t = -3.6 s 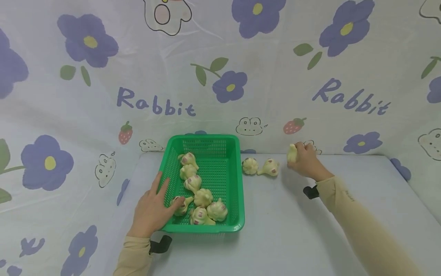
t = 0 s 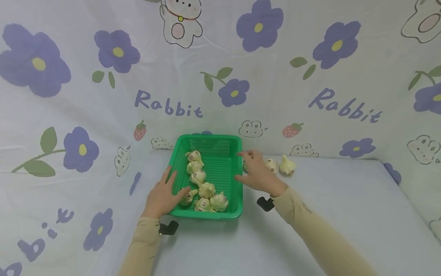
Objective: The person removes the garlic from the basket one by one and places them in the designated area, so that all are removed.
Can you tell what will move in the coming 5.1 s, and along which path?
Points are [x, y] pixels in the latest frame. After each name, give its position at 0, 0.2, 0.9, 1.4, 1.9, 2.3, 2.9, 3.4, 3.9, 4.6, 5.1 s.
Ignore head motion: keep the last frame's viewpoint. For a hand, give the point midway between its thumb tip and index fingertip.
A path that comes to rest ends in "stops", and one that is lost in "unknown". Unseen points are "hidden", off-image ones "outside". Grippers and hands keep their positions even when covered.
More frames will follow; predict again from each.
garlic bulb: [207, 190] [207, 190] [207, 190] [207, 190] [205, 192] [204, 193] [203, 194] [203, 194] [204, 192] [203, 182] [202, 177]
right hand: [238, 162] [231, 164] [212, 171] [205, 173] [203, 180] [205, 185] [205, 188] [206, 190] [207, 189] [207, 179] [205, 174]

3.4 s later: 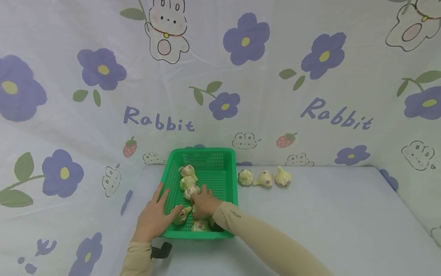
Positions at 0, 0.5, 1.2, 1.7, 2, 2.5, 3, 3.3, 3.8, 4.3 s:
garlic bulb: [197, 209] [197, 208] [197, 198] [195, 192] [199, 188] [215, 185] [230, 181] [241, 180] [246, 182] [244, 190]
right hand: [201, 205] [201, 204] [200, 193] [199, 188] [201, 186] [216, 182] [231, 179] [239, 177] [245, 180] [244, 188]

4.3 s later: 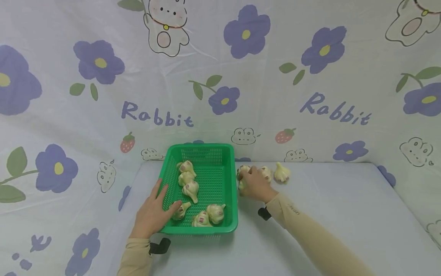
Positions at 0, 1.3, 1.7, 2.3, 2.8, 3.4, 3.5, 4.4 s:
right hand: [243, 183] [240, 184] [242, 183] [242, 181] [242, 177] [233, 174] [229, 174] [201, 178]

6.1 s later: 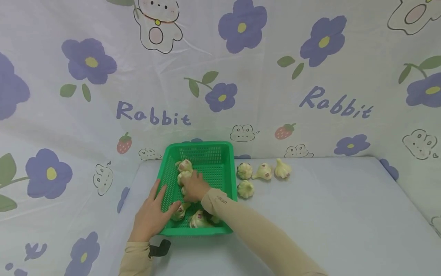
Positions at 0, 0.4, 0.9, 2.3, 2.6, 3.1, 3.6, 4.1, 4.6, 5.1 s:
garlic bulb: [186, 190] [185, 192] [186, 191] [195, 180] [206, 176] [221, 174] [247, 171] [262, 173] [263, 183] [261, 189]
right hand: [190, 188] [190, 189] [192, 189] [199, 177] [208, 174] [223, 173] [248, 168] [261, 171] [263, 177] [261, 182]

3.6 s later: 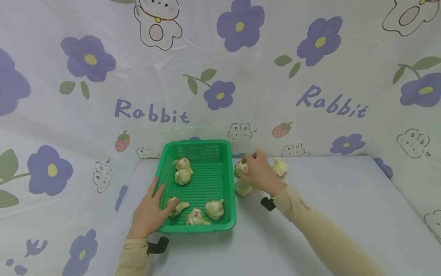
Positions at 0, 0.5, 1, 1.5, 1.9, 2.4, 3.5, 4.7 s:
garlic bulb: [245, 169] [259, 171] [260, 181] [258, 187] [258, 186] hidden [261, 185] [261, 185]
right hand: [245, 167] [259, 169] [260, 175] [258, 180] [257, 181] [254, 173] [211, 180] [209, 198]

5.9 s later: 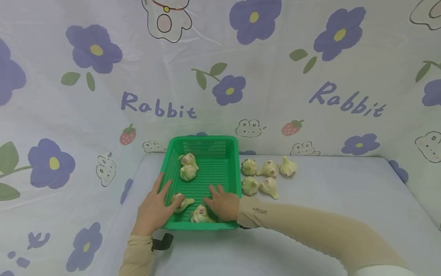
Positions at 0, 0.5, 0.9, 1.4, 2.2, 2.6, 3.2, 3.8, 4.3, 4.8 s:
garlic bulb: [214, 212] [214, 209] [214, 202] [215, 195] [218, 188] [229, 182] [268, 175] [288, 179] [286, 186] [284, 186]
right hand: [215, 202] [214, 199] [216, 196] [218, 192] [221, 186] [231, 181] [265, 174] [285, 176] [282, 182] [280, 180]

